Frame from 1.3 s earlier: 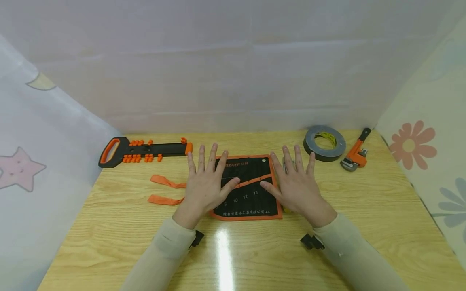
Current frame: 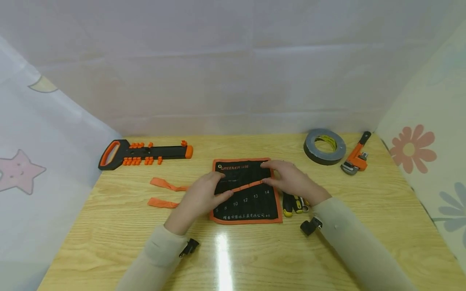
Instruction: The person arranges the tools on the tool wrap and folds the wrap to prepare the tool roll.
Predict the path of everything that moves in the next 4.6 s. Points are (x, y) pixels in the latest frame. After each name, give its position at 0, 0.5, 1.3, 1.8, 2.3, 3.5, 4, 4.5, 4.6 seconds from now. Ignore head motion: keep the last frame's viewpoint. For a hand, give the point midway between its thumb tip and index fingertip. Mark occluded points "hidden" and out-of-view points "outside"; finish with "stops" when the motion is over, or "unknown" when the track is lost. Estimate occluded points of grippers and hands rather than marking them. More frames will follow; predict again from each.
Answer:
left hand: (222, 185) (223, 193) (223, 191) (223, 189) (222, 193) (217, 187) (217, 185) (220, 197) (219, 197)
right hand: (256, 173) (254, 180) (256, 186) (257, 190) (253, 182) (258, 192) (257, 190) (253, 185) (252, 186)

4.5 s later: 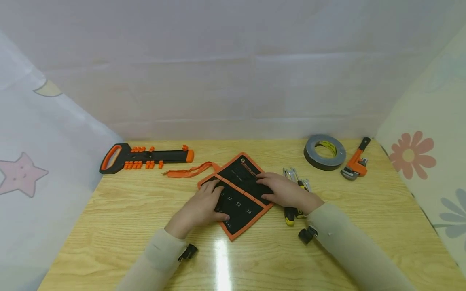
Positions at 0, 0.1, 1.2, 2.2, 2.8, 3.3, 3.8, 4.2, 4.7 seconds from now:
black flathead screwdriver with yellow end: (289, 210) (289, 210) (289, 210) (289, 210) (289, 210) (285, 200) (281, 200) (278, 198) (281, 193)
left hand: (220, 201) (220, 201) (214, 190) (218, 194) unknown
right hand: (253, 189) (253, 190) (255, 201) (263, 200) (280, 201) (282, 206) (278, 208) (280, 207) (283, 202)

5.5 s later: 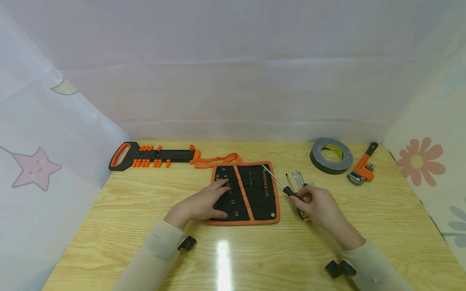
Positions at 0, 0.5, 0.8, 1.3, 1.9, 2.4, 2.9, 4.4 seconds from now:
black flathead screwdriver with yellow end: (287, 190) (289, 189) (288, 191) (288, 198) (288, 204) (283, 209) (277, 209) (258, 212)
right hand: (288, 200) (287, 197) (288, 196) (290, 201) (290, 205) (284, 208) (277, 210) (261, 212)

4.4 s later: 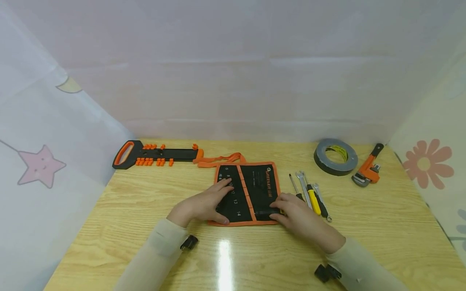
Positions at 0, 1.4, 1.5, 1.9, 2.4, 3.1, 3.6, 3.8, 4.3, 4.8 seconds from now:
right hand: (264, 213) (255, 214) (255, 214) (260, 210) (285, 202) (297, 211) (296, 214) (296, 213) (298, 209) (297, 202)

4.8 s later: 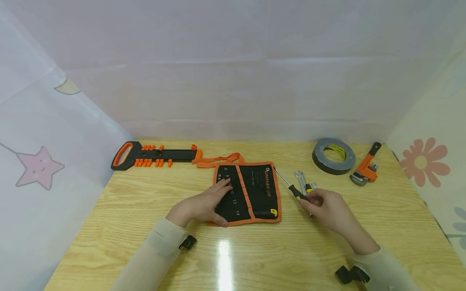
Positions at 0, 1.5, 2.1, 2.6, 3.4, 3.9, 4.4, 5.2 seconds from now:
black and yellow Phillips screwdriver: (293, 188) (279, 200) (268, 199) (257, 200) (253, 201) (252, 201) (250, 200) (249, 199)
right hand: (296, 201) (284, 201) (273, 200) (263, 200) (258, 200) (258, 200) (256, 200) (253, 199)

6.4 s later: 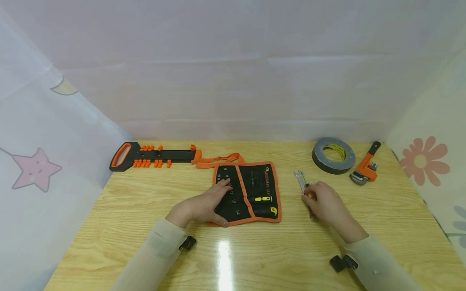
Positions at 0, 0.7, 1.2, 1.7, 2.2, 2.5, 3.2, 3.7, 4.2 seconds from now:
silver combination wrench: (304, 192) (303, 194) (300, 194) (300, 194) (298, 189) (291, 188) (275, 189) (271, 190) (266, 190)
right hand: (297, 197) (296, 198) (295, 199) (294, 198) (291, 191) (286, 188) (270, 189) (267, 191) (263, 190)

